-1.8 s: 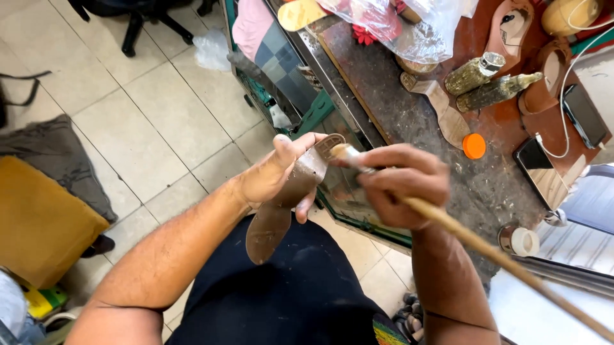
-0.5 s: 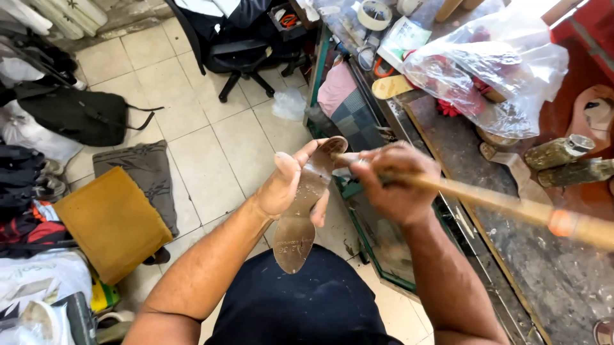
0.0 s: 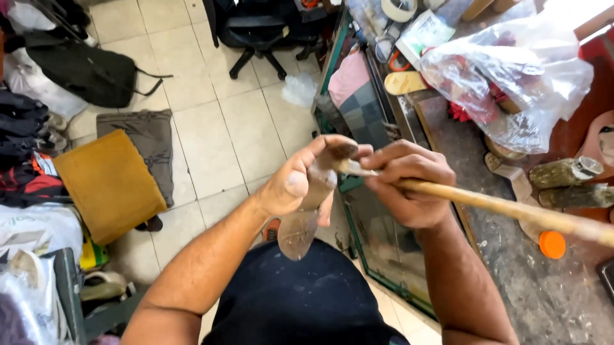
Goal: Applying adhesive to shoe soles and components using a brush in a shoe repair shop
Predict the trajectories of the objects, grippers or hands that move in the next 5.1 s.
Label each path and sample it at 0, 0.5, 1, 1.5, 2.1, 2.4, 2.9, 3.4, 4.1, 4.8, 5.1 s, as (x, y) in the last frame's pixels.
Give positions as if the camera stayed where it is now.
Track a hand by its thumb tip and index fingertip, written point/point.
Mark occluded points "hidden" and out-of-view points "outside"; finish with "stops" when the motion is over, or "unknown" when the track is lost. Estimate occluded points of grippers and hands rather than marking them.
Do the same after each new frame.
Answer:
brown shoe sole: (309, 199) (324, 211) (324, 211) (298, 205) (278, 191) (272, 209) (327, 236) (434, 289) (476, 322) (309, 242) (292, 223)
long wooden-handled brush: (465, 196) (473, 197) (465, 174) (448, 164) (420, 175) (439, 280) outside outside outside (445, 299) (441, 255)
left hand: (290, 187)/(354, 140) (302, 200)/(364, 159) (324, 169)/(359, 163) (290, 161)/(337, 163) (268, 132)/(308, 158) (277, 157)/(306, 177) (334, 213)/(345, 223) (439, 277)/(434, 269) (477, 337)/(480, 305) (282, 248)/(341, 222) (259, 225)/(325, 200)
right hand: (359, 182)/(377, 182) (374, 192)/(393, 196) (364, 159)/(387, 161) (362, 140)/(383, 149) (364, 145)/(380, 157) (384, 214)/(392, 225) outside outside outside (374, 258)/(376, 266) (375, 237)/(383, 243)

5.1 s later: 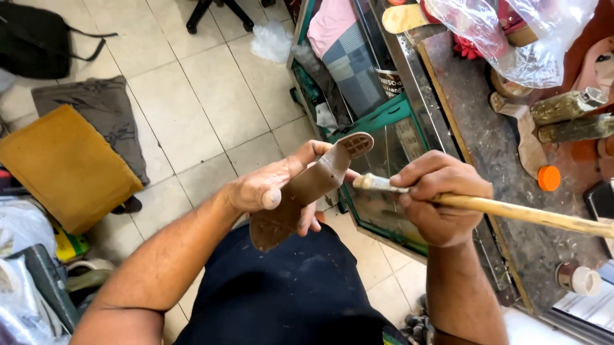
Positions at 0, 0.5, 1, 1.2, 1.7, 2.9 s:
brown shoe sole: (307, 189) (334, 197) (336, 192) (318, 185) (265, 163) outside
long wooden-handled brush: (480, 205) (506, 150) (517, 153) (509, 142) (440, 112) outside
left hand: (272, 196)/(338, 158) (335, 153)/(361, 170) (320, 184)/(355, 155) (288, 150)/(336, 129) (208, 117)/(287, 105) outside
right hand: (400, 193)/(410, 198) (400, 159)/(431, 159) (388, 144)/(413, 145) (413, 131)/(442, 130) (338, 114)/(363, 119) (275, 21)/outside

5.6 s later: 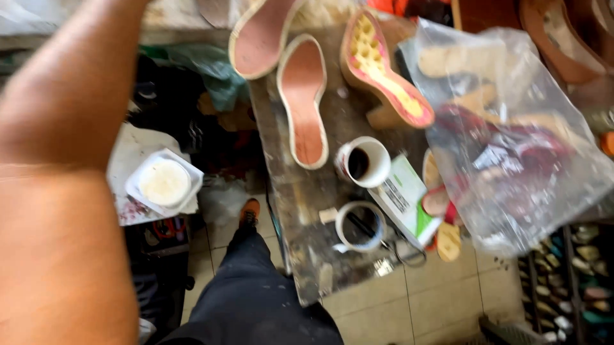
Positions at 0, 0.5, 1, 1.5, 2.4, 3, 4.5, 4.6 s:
brown shoe sole: (586, 155) (586, 155) (586, 155) (596, 150) outside outside outside outside

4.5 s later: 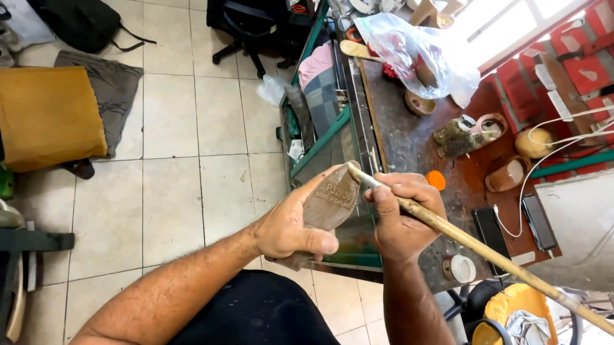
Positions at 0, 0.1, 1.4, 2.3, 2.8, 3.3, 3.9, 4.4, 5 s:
brown shoe sole: (321, 211) (289, 202) (230, 176) (241, 180) (245, 197) (242, 202) (241, 201) (271, 199) (304, 258)
long wooden-handled brush: (451, 230) (413, 231) (397, 190) (399, 205) (407, 169) (366, 230) (390, 199) (519, 262) (557, 329)
left hand: (344, 250)/(358, 167) (300, 241)/(335, 155) (203, 186)/(270, 139) (224, 184)/(273, 145) (219, 193)/(277, 166) (217, 185)/(284, 163) (217, 189)/(275, 161) (273, 187)/(287, 181) (301, 265)/(307, 259)
right hand: (377, 188)/(394, 194) (332, 188)/(354, 193) (309, 170)/(320, 177) (309, 180)/(310, 189) (322, 156)/(343, 161) (278, 185)/(301, 194) (296, 160)/(312, 165) (430, 190)/(431, 206) (482, 277)/(486, 276)

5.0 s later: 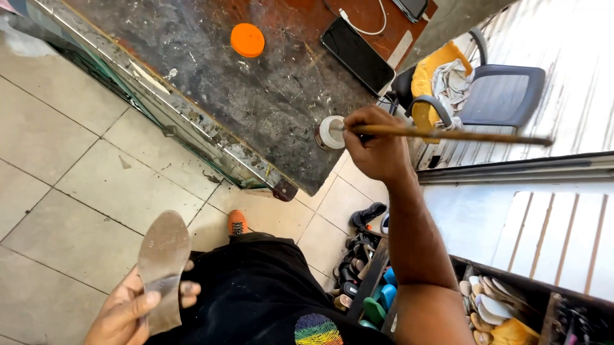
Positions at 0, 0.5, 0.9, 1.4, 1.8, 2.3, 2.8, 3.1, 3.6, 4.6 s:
brown shoe sole: (163, 273) (126, 253) (113, 253) outside outside outside outside outside outside outside
long wooden-handled brush: (436, 134) (440, 101) (385, 145) (86, 269) outside outside outside (66, 328) outside (46, 315)
left hand: (157, 294)/(178, 260) (134, 282)/(136, 242) (124, 302)/(137, 245) outside/(2, 287) outside outside outside outside outside outside
right hand: (348, 129)/(350, 127) (374, 112)/(379, 112) (392, 133)/(381, 147) outside/(21, 290) outside outside outside outside outside outside

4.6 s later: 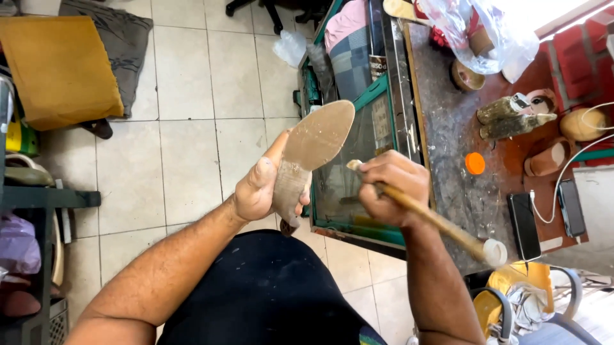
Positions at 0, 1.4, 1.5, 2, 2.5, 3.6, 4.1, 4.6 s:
brown shoe sole: (305, 158) (307, 192) (307, 190) (312, 203) (392, 254) (436, 194) (446, 187) (446, 184)
long wooden-handled brush: (422, 211) (438, 151) (449, 163) (518, 209) outside (554, 249) (554, 218) (555, 214)
left hand: (269, 156)/(310, 116) (271, 163)/(329, 159) (266, 160)/(327, 157) (307, 194)/(323, 178) (383, 261)/(393, 238) (409, 191)/(405, 190) (424, 183)/(420, 186) (424, 183)/(418, 184)
right hand: (365, 175)/(367, 187) (341, 153)/(361, 152) (342, 146)/(363, 153) (430, 158)/(442, 167) (536, 268)/(543, 267) (507, 228)/(517, 230) (472, 185)/(486, 189) (470, 180)/(485, 186)

